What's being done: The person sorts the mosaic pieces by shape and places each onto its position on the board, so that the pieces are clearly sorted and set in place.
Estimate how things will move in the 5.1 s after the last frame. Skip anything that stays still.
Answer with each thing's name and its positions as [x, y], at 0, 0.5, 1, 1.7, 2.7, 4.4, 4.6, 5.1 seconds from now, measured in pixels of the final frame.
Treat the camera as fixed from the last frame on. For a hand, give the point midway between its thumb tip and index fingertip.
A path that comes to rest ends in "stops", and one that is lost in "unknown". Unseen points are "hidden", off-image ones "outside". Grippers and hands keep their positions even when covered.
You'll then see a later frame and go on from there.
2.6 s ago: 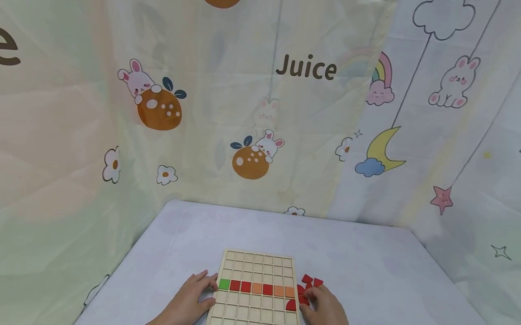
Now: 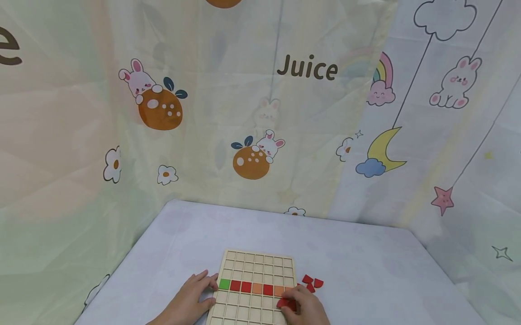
right hand: [282, 307] [279, 308] [278, 306] [279, 306] [309, 293] [314, 299] [314, 297] [303, 295]

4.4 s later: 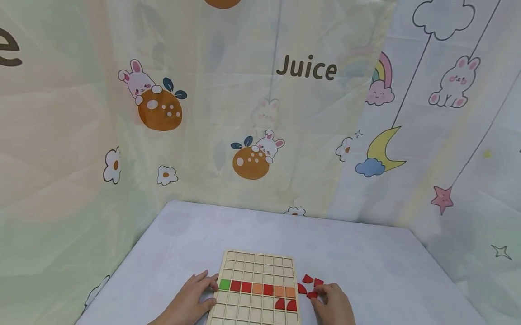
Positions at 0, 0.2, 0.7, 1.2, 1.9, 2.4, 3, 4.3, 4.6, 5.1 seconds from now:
red quarter-circle mosaic piece: [313, 294] [312, 293] [303, 293] [293, 294] [280, 295] [271, 299] [269, 302] stops
right hand: [314, 299] [315, 297] [303, 295] [292, 296] [279, 300] [270, 303] [269, 305] [288, 291] [297, 288] [304, 291]

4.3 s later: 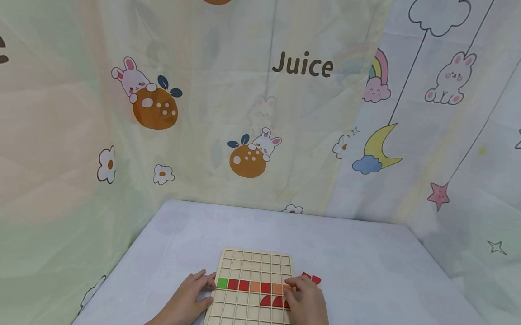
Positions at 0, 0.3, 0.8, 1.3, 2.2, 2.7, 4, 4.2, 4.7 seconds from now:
red quarter-circle mosaic piece: [299, 286] [299, 286] [299, 286] [300, 287] [302, 288] [303, 289] [296, 285] [291, 286] [279, 289]
right hand: [285, 289] [295, 286] [301, 289] [300, 291] [301, 291] [306, 292] [299, 287] [293, 288] [280, 292]

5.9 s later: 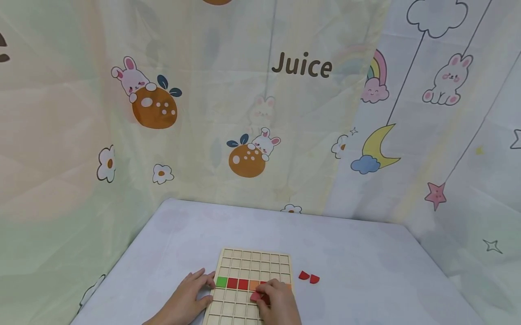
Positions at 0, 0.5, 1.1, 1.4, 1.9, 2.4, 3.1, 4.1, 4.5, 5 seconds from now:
right hand: [257, 299] [255, 301] [259, 295] [270, 288] [290, 280] [305, 279] [316, 281] [317, 285] [320, 284] [315, 286]

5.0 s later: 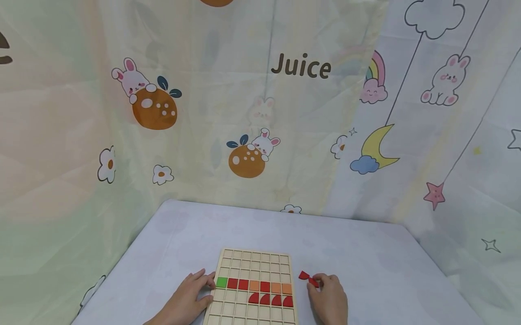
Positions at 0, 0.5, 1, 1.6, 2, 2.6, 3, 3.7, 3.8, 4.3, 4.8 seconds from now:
red quarter-circle mosaic piece: [313, 282] [313, 281] [304, 279] [285, 280] [273, 284] [256, 289] [247, 293] [242, 297] stops
right hand: [315, 285] [317, 287] [307, 283] [285, 282] [273, 286] [255, 293] [247, 296] [242, 299] [243, 299] [245, 297] [272, 280]

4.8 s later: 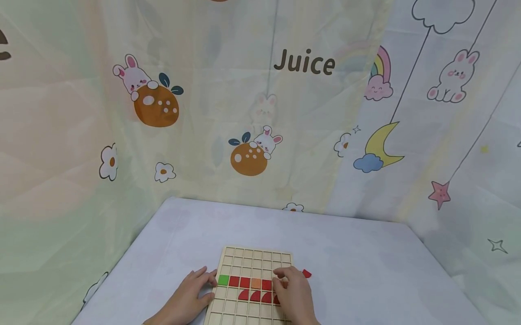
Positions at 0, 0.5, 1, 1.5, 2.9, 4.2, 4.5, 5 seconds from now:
red quarter-circle mosaic piece: [307, 274] [307, 274] [306, 273] [306, 275] [306, 278] [263, 282] [256, 286] [242, 291]
right hand: [274, 278] [299, 272] [309, 275] [304, 277] [308, 282] [263, 284] [255, 289] [243, 294]

